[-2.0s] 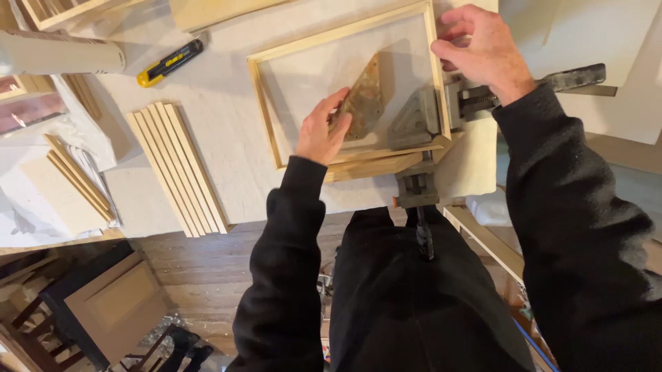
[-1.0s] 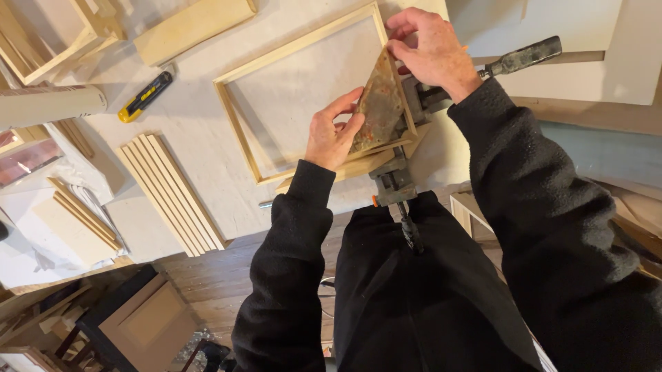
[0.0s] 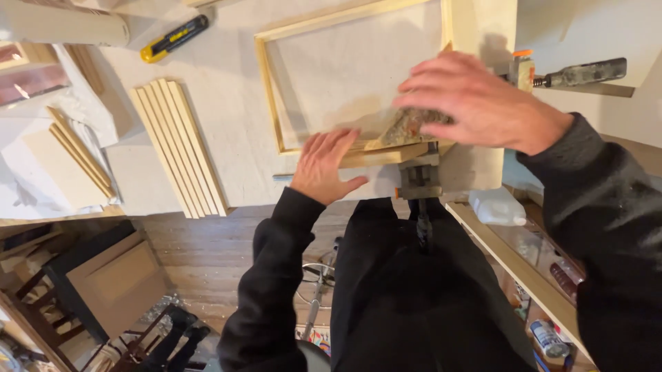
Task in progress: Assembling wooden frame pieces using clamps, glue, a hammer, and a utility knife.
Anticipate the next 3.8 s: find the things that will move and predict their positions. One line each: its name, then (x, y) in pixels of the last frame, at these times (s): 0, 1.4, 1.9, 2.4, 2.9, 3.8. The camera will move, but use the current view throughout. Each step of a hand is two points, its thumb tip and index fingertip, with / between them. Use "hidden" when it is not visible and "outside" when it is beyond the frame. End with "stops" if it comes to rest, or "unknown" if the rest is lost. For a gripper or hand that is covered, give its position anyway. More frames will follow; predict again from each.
rectangular wooden frame: (357, 74) (343, 89) (336, 86) stops
rusty triangular plate: (410, 126) (398, 134) (396, 132) (401, 112) (401, 114) (406, 104)
mitered wooden strip: (381, 156) (373, 160) (399, 154) (411, 150) (410, 153) (413, 143)
gray screw clamp with black handle: (419, 181) (419, 181) (419, 181) (419, 181) (402, 189) (403, 181)
left hand: (368, 172)/(360, 124) (335, 173)/(345, 149) (374, 173)/(397, 158) (390, 168)/(396, 159) (384, 169)/(395, 159) (389, 164)/(397, 156)
right hand: (422, 136)/(398, 105) (414, 141)/(391, 121) (411, 141)/(391, 119) (424, 228)/(438, 209) (412, 244)/(403, 236) (408, 233)/(400, 224)

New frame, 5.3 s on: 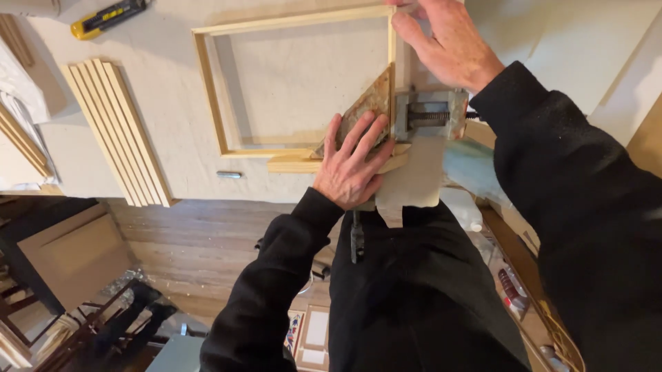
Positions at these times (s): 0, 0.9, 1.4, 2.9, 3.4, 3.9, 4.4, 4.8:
rectangular wooden frame: (300, 85) (288, 98) stops
rusty triangular plate: (367, 109) (368, 101) (366, 104) (361, 103) (359, 102) (372, 93) (355, 91) (351, 93)
mitered wooden strip: (302, 164) (301, 160) (300, 165) (295, 163) (295, 166) (388, 153) (370, 153) (369, 155)
gray screw clamp with black handle: (358, 219) (358, 219) (358, 219) (358, 219) (358, 219) (358, 219) (346, 191) (348, 198)
gray screw clamp with black handle: (432, 114) (432, 114) (432, 114) (427, 106) (423, 107) (409, 110) stops
left hand: (377, 178)/(389, 143) (379, 172)/(388, 142) (376, 174)/(386, 144) (376, 172)/(383, 143) (374, 172)/(380, 144) (370, 169)/(382, 142) (359, 162)/(367, 135) (360, 161)/(369, 130)
right hand: (396, 19)/(396, 4) (479, 130)/(486, 80) (499, 128)/(511, 93) (509, 90)/(504, 100) (474, 107)/(487, 106) (446, 189)/(450, 185) (352, 227)/(349, 237) (328, 224)/(380, 208)

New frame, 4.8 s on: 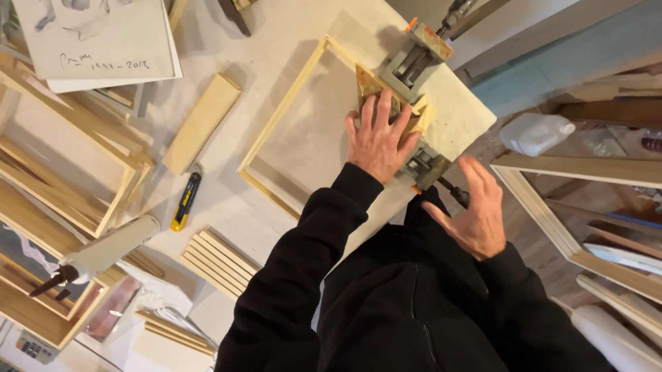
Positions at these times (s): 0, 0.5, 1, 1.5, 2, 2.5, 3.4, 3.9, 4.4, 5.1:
rusty triangular plate: (370, 87) (383, 124) (385, 129) (381, 127) (377, 130) (378, 129) (362, 135) stops
mitered wooden strip: (419, 122) (398, 164) (400, 170) (396, 176) (392, 179) (392, 182) (377, 182) (387, 182) (386, 184) (373, 184)
left hand: (415, 133)/(404, 104) (362, 187)/(362, 174) (363, 191)/(366, 183) (364, 190)/(366, 182) (363, 191)/(367, 181) (363, 192)/(365, 181) (354, 196)/(355, 186) (355, 199)/(356, 189) (354, 201)/(355, 191) (348, 199)/(347, 189)
right hand: (426, 205)/(461, 156) (409, 179)/(435, 122) (417, 183)/(438, 134) (424, 182)/(436, 141) (422, 188)/(435, 146) (440, 135)/(449, 126) (462, 162)/(481, 160) (387, 215)/(390, 195) (390, 212)/(388, 199) (497, 226)/(520, 212)

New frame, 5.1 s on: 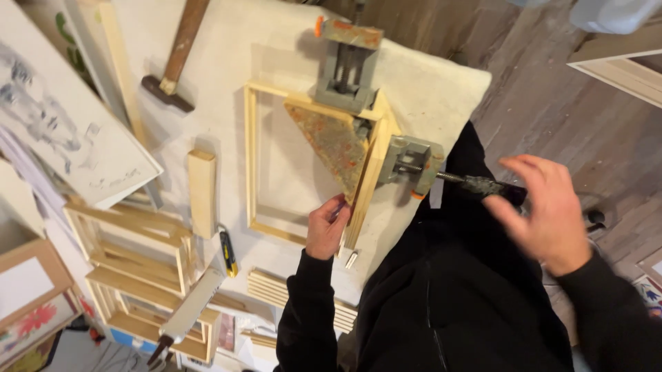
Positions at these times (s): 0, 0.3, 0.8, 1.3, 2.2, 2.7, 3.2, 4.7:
rusty triangular plate: (333, 143) (332, 143) (329, 147) (332, 146) (334, 144) (330, 145) (330, 146) (301, 124)
mitered wooden strip: (369, 181) (369, 180) (365, 185) (368, 186) (370, 182) (366, 183) (359, 188) (352, 203)
left hand: (346, 208)/(347, 196) (347, 206)/(349, 194) (347, 209)/(349, 195) (348, 208)/(351, 195) (347, 208)/(351, 195) (343, 212)/(345, 198) (344, 210)/(344, 195) (365, 177)/(363, 128)
right hand: (488, 194)/(507, 169) (491, 199)/(491, 178) (374, 186)/(404, 122) (385, 202)/(407, 173) (362, 217)/(368, 197) (390, 188)/(401, 175) (367, 125)/(374, 111) (394, 120)/(387, 122)

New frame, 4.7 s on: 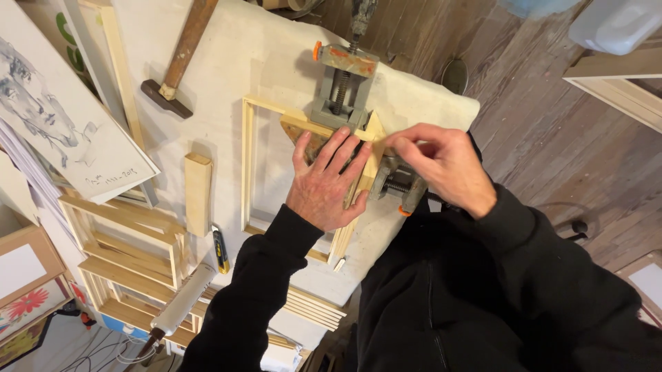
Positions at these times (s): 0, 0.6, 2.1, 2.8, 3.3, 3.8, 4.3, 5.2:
mitered wooden strip: (350, 219) (353, 217) (349, 219) (348, 218) (349, 217) (350, 219) (294, 212) (294, 212)
gray screw clamp with black handle: (400, 184) (400, 184) (403, 187) (403, 190) (402, 188) (409, 187) (413, 184) (373, 180)
left hand: (364, 193)/(367, 146) (370, 192)/(373, 147) (365, 193)/(367, 149) (364, 196)/(365, 150) (361, 194)/(362, 149) (361, 195)/(359, 150) (384, 182)/(362, 139) (484, 253)/(433, 208)
right hand: (398, 143)/(391, 142) (413, 199)/(421, 169) (476, 227)/(475, 205) (471, 224)/(466, 206) (445, 224)/(459, 208) (453, 222)/(472, 223) (441, 232)/(457, 200) (557, 270)/(465, 211)

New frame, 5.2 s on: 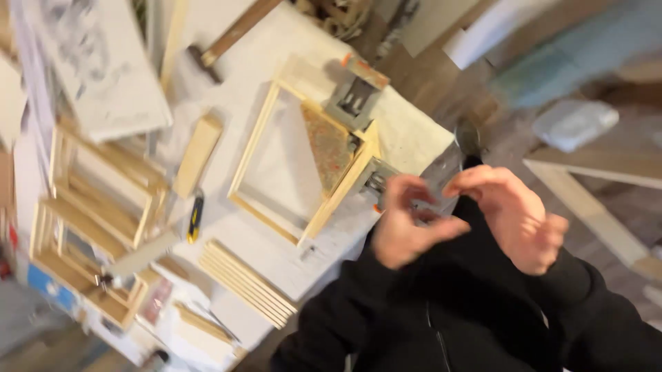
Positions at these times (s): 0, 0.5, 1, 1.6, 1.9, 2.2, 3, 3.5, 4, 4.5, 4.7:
gray screw clamp with black handle: (379, 181) (379, 181) (379, 181) (362, 144) (350, 152) (318, 163) stops
gray screw clamp with black handle: (357, 93) (357, 93) (357, 93) (352, 50) (350, 62) (302, 97) stops
small strip of metal fasteners: (307, 252) (307, 252) (307, 252) (307, 252) (307, 252) (307, 252) (294, 237) (306, 225) (307, 237) (304, 235) (325, 222)
left hand: (456, 226)/(422, 185) (401, 216)/(389, 182) (375, 243)/(384, 233) (395, 169)/(400, 175) (390, 170)/(391, 175) (289, 226)/(272, 217) (278, 252)/(282, 243) (291, 242)/(300, 231) (283, 261)/(288, 255) (279, 254)/(286, 251) (295, 236)/(300, 229)
right hand: (528, 215)/(455, 181) (378, 324)/(358, 190) (366, 143)/(351, 94) (393, 28)/(403, 11) (401, 30)/(410, 14) (381, 35)/(374, 8) (275, 255)/(260, 253) (301, 235)/(287, 234) (300, 242)/(287, 242) (289, 235)/(288, 231) (285, 227)/(285, 223)

